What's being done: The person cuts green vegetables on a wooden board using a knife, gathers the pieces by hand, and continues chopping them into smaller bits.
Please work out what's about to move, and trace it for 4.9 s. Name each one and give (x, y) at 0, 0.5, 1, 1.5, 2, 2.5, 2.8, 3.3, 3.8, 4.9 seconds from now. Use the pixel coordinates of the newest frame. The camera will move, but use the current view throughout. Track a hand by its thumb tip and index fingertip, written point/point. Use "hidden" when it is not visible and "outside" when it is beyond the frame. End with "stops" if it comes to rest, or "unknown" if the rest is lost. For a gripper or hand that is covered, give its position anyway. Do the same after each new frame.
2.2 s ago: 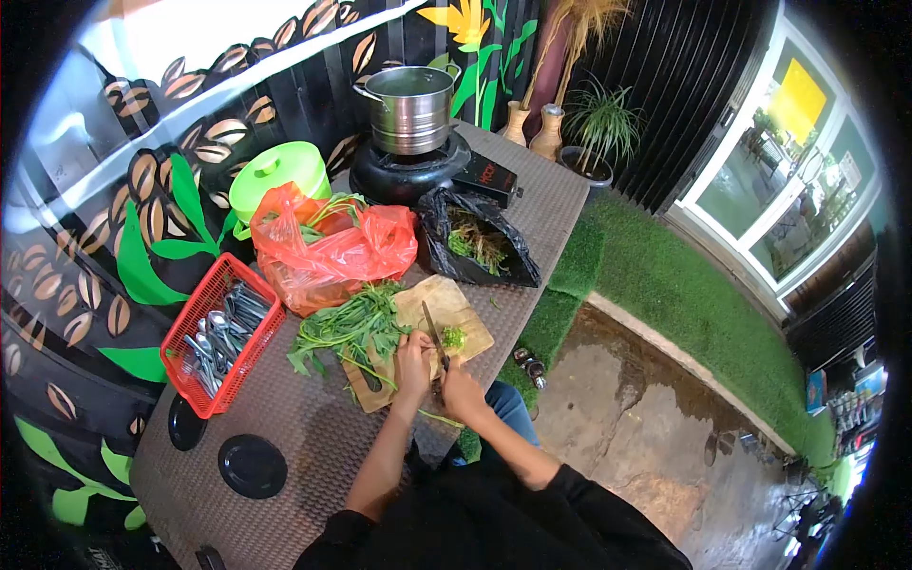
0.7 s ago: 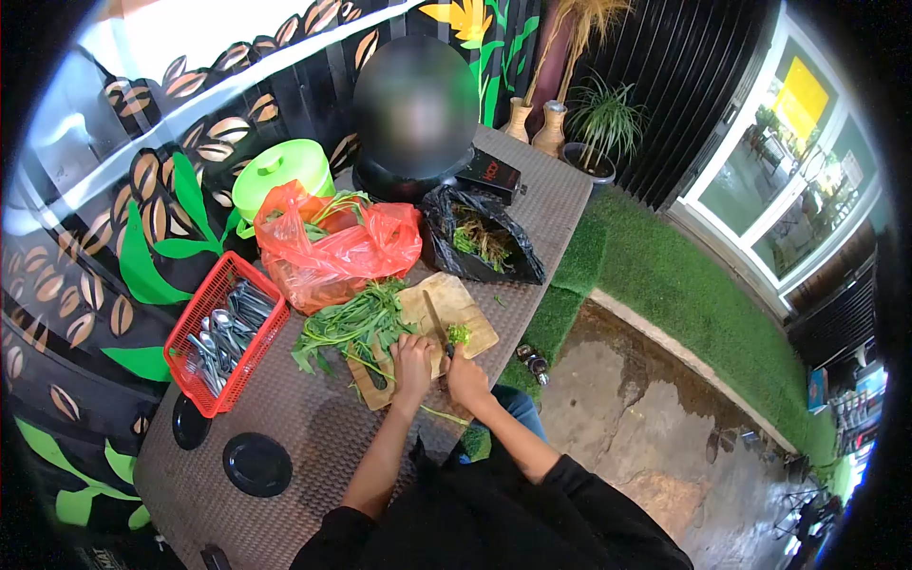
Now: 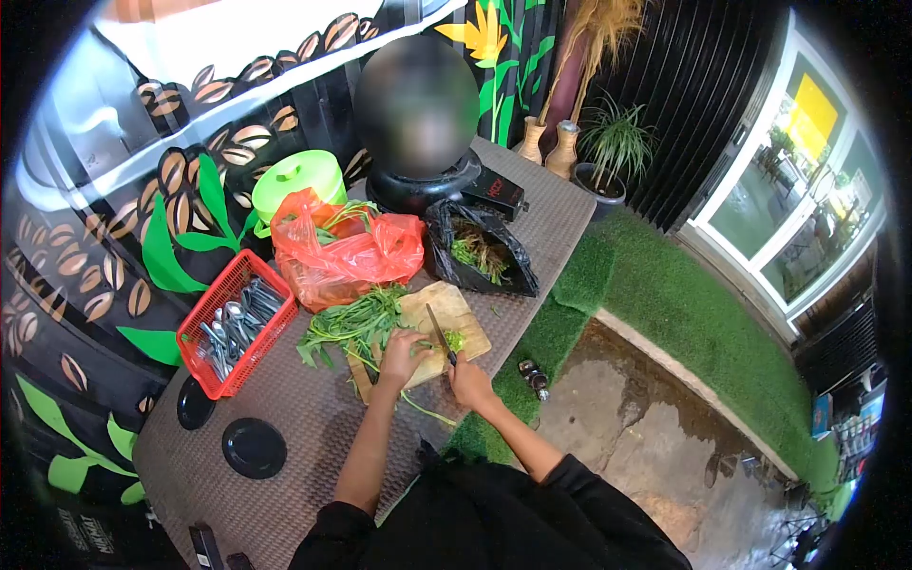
kitchen knife with black handle: (442, 336) (442, 337) (438, 337) (419, 322) (432, 317) (427, 319) (422, 312) (419, 307) (410, 319) (409, 315)
small bunch of leafy green stems: hidden hidden (405, 341) (404, 348) (404, 349) (404, 349) (410, 356) (411, 357) (392, 343) (384, 346)
left hand: (426, 346)/(426, 334) (425, 341)/(428, 336) (399, 331)/(398, 331) (404, 346)/(392, 332) (391, 346)/(388, 345) (389, 353)/(387, 349) (397, 343)/(404, 335) (407, 347)/(410, 332) (381, 327)/(380, 320) (369, 331)/(370, 329)
right hand: (450, 364)/(462, 358) (452, 361)/(463, 358) (447, 363)/(458, 360) (418, 349)/(431, 345) (430, 342)/(437, 346) (424, 346)/(428, 349) (418, 347)/(421, 345) (418, 339)/(420, 339) (415, 343)/(422, 343) (410, 340)/(411, 342)

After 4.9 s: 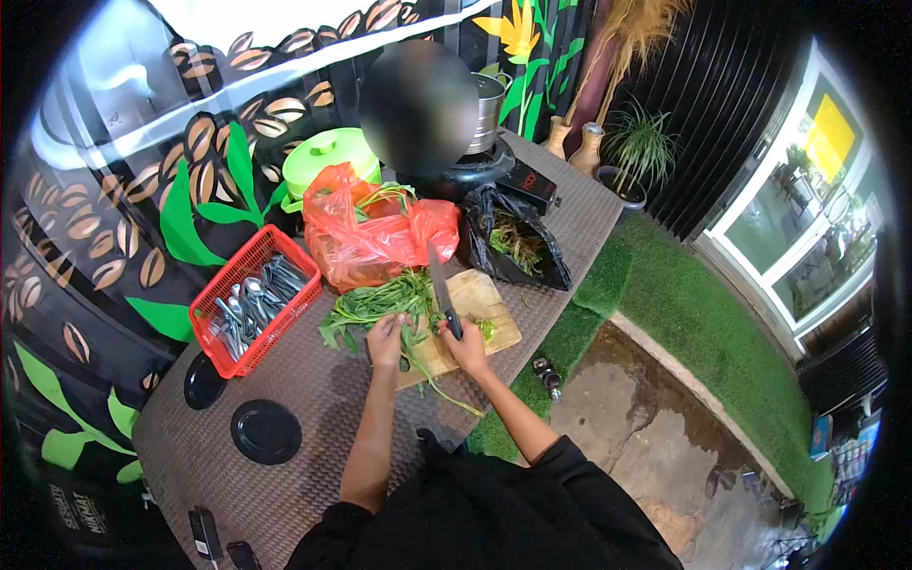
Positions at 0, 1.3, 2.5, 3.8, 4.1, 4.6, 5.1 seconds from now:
kitchen knife with black handle: (445, 299) (433, 328) (466, 288) (470, 286) (466, 292) (468, 342) (487, 333)
small bunch of leafy green stems: (416, 331) (410, 330) (452, 338) (454, 338) (447, 338) (437, 322) (460, 339)
left hand: (402, 314)/(402, 312) (391, 320)/(398, 317) (444, 324)/(441, 314) (444, 315)/(446, 308) (444, 314)/(443, 307) (432, 328)/(432, 321) (458, 336)/(458, 329)
right hand: (444, 325)/(445, 327) (444, 340)/(448, 329) (454, 322)/(456, 323) (458, 319)/(461, 319) (458, 323)/(464, 327) (476, 364)/(481, 367) (493, 354)/(500, 356)

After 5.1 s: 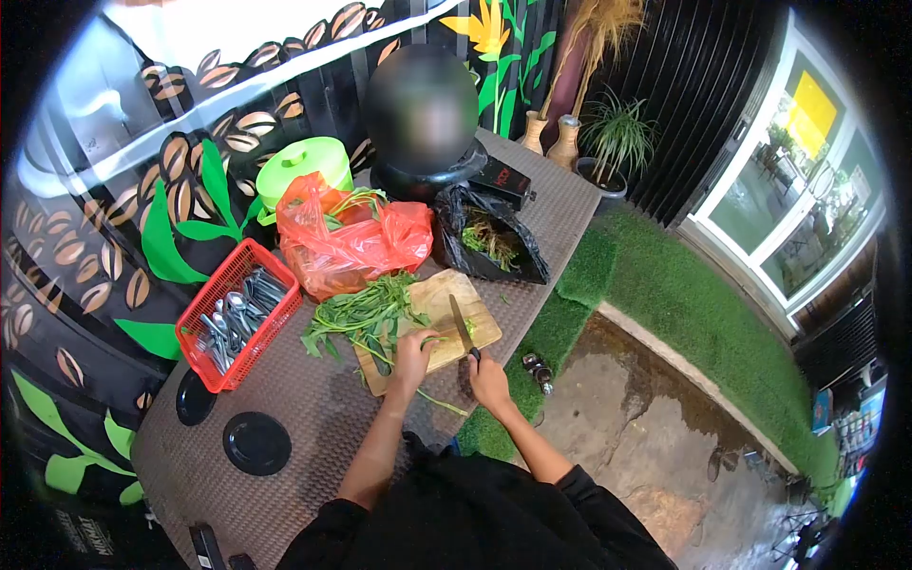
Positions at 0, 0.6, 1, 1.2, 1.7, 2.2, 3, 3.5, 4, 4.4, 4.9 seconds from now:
kitchen knife with black handle: (465, 332) (460, 333) (460, 329) (458, 329) (457, 327) (450, 316) (449, 321) (445, 315) (445, 327) stops
left hand: (435, 336)/(434, 329) (425, 317)/(426, 310) (445, 339)/(447, 333) (446, 340)/(449, 333) (447, 336)/(446, 332) (446, 338)/(446, 333) (444, 339)/(446, 332) (440, 338)/(436, 324) (440, 337)/(433, 330) stops
right hand: (472, 353)/(480, 354) (469, 357)/(477, 356) (468, 353)/(479, 350) (465, 356)/(477, 351) (465, 354)/(477, 351) (459, 345)/(469, 343) (463, 348)/(470, 343) (454, 342)/(462, 340) (450, 355)/(463, 351) (455, 348)/(466, 343) (445, 349)/(457, 347)

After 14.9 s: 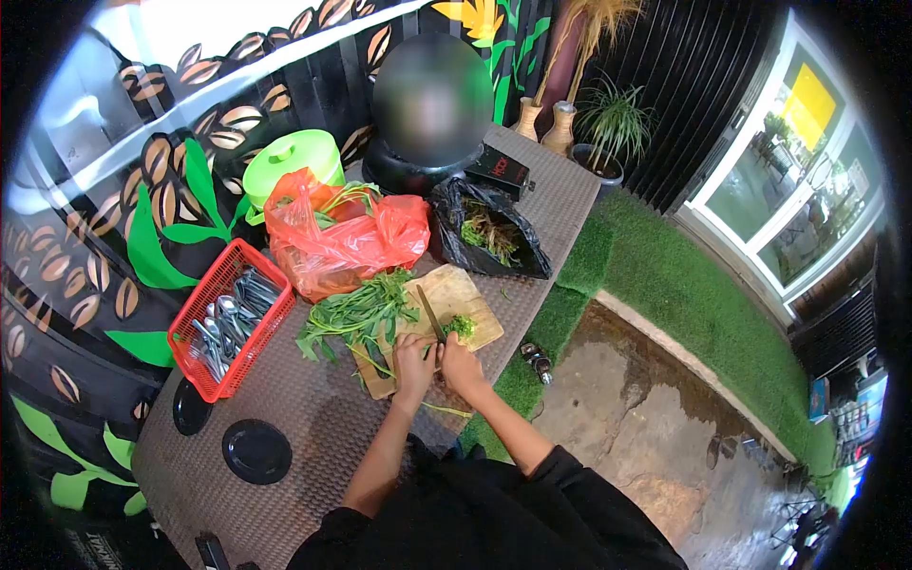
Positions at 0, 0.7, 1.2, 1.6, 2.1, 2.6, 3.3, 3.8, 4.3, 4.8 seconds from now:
long green vegetable stalk: (426, 403) (426, 403) (426, 403) (426, 403) (426, 403) (426, 403) (426, 403) (426, 403) (408, 392) (368, 367)
left hand: (434, 343)/(432, 338) (430, 345)/(428, 336) (430, 344)/(425, 341) (442, 341)/(439, 336) (439, 339)/(437, 335) (437, 339)/(435, 336) (433, 340)/(431, 333) (434, 337)/(430, 335) (460, 413)/(458, 400) (433, 363)/(429, 360)

